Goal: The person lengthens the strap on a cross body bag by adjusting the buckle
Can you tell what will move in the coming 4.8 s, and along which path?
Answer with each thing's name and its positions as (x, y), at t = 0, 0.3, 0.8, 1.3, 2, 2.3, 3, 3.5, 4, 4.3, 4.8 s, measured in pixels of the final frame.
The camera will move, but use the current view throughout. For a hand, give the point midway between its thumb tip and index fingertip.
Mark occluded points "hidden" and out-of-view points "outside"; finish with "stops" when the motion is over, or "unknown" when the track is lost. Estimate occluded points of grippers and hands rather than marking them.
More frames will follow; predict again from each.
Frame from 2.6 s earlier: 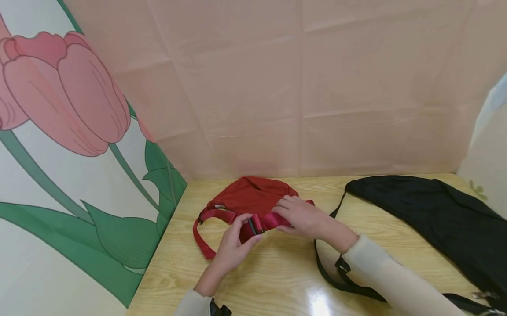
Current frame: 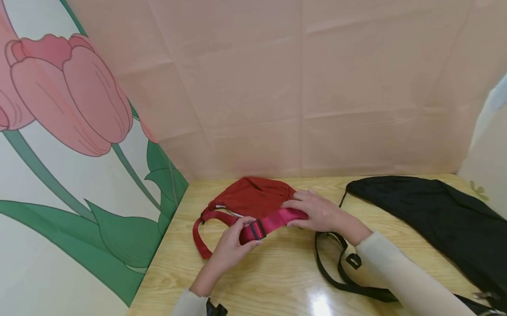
red cross body bag: (253, 200) (255, 201) (256, 201) (255, 202) (256, 202) (256, 202) (238, 199) (222, 199) (218, 199) stops
left hand: (268, 231) (268, 236) (270, 257) (270, 275) (265, 264) (261, 216) (239, 209) (219, 211) (214, 213) stops
right hand: (294, 218) (296, 223) (299, 235) (306, 255) (285, 276) (266, 292) (276, 300) (294, 296) (303, 291) (307, 287) (299, 279)

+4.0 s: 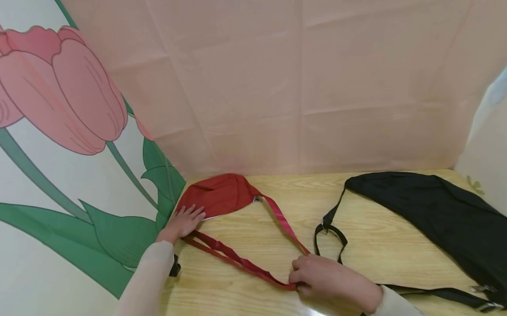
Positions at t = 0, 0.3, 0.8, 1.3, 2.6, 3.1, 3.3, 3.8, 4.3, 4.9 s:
black cross body bag: (443, 216) (443, 216) (443, 216) (443, 216) (443, 216) (443, 216) (442, 214) (442, 215) (440, 214) (432, 211)
left hand: (212, 211) (211, 212) (212, 211) (243, 204) (390, 275) (406, 297) (409, 299) (395, 289) (379, 271) (358, 254)
right hand: (305, 288) (308, 285) (300, 277) (320, 258) (438, 276) (463, 295) (469, 299) (476, 301) (470, 298) (445, 270)

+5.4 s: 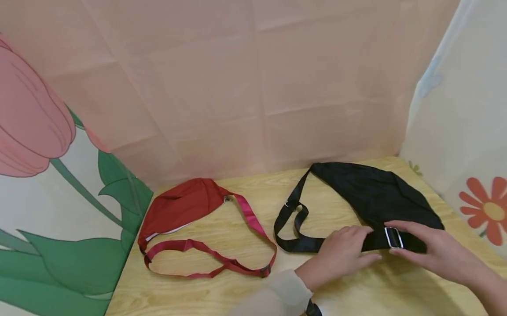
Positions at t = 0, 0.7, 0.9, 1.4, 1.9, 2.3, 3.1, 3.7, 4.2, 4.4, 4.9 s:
left hand: (386, 246) (389, 238) (390, 239) (393, 239) (398, 239) (398, 240) (397, 240) (388, 243) (396, 241) stops
right hand: (398, 241) (403, 237) (404, 237) (403, 236) (403, 237) (403, 237) (406, 238) (406, 238) (407, 236) (408, 236) (403, 237)

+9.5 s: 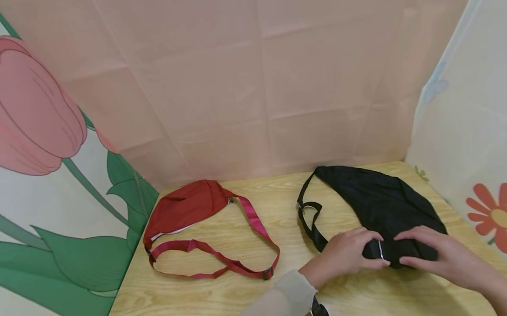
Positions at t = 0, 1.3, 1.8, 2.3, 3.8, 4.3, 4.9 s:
left hand: (396, 254) (396, 255) (394, 254) (393, 253) (391, 261) (384, 254) (383, 251)
right hand: (408, 253) (402, 255) (410, 251) (400, 251) (408, 225) (412, 222) (413, 224)

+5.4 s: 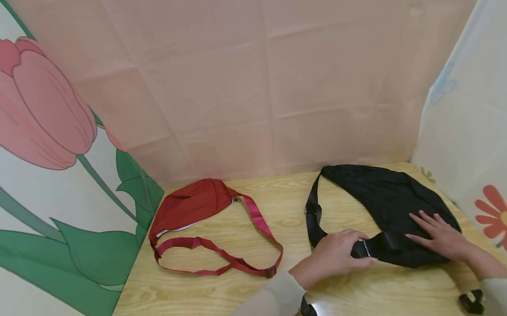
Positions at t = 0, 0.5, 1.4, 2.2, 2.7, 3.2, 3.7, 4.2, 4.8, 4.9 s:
left hand: (382, 250) (380, 253) (373, 252) (369, 250) (369, 251) (368, 252) (368, 246) (365, 241) stops
right hand: (420, 223) (420, 222) (422, 221) (424, 220) (424, 220) (425, 221) (393, 243) (382, 254) stops

